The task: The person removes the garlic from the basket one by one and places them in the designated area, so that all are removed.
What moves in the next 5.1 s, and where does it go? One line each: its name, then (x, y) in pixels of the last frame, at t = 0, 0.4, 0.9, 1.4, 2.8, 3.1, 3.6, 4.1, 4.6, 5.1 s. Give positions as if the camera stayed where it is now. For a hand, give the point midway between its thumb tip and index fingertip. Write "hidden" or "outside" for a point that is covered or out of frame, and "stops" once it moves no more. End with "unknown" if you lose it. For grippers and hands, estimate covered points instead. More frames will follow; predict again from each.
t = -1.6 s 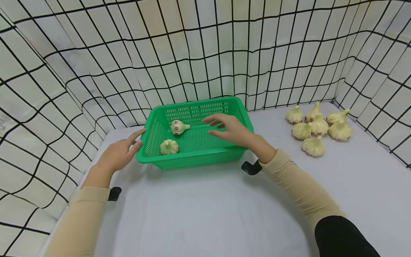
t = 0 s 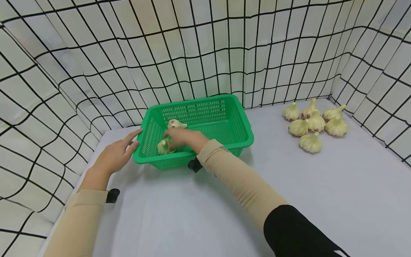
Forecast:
pale cream garlic bulb: (166, 147) (165, 147) (166, 148) (166, 149) (194, 129) (200, 127) (214, 124) (238, 119) (272, 113) (300, 115)
right hand: (158, 143) (156, 146) (158, 147) (157, 148) (184, 132) (191, 130) (205, 127) (230, 121) (263, 113) (292, 114)

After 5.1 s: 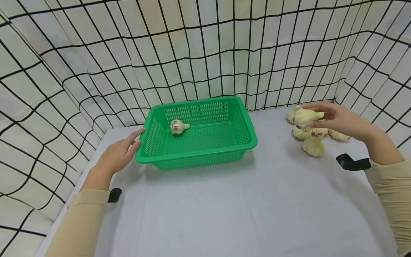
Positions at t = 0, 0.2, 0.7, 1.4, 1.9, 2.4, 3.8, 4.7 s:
pale cream garlic bulb: (305, 118) (319, 116) (333, 124) (333, 139) (332, 142) stops
right hand: (297, 117) (308, 116) (324, 122) (323, 136) (321, 139) (321, 139) (310, 116) (239, 96)

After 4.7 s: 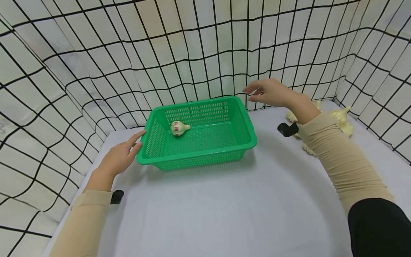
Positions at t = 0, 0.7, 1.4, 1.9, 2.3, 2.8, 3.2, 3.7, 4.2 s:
purple-marked garlic bulb: (179, 128) (179, 128) (179, 128) (178, 128) (184, 129) (186, 128) (186, 121) (192, 117) (203, 118)
right hand: (238, 96) (195, 99) (174, 119) (168, 127) (173, 130) (175, 129) (176, 124) (183, 121) (194, 122)

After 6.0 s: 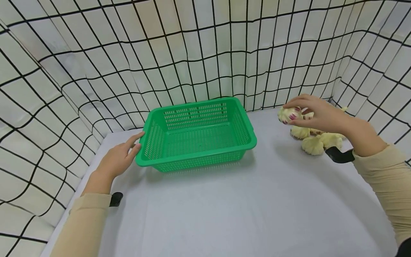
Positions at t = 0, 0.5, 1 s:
purple-marked garlic bulb: (289, 115) (323, 112) hidden
right hand: (279, 116) (311, 112) unknown

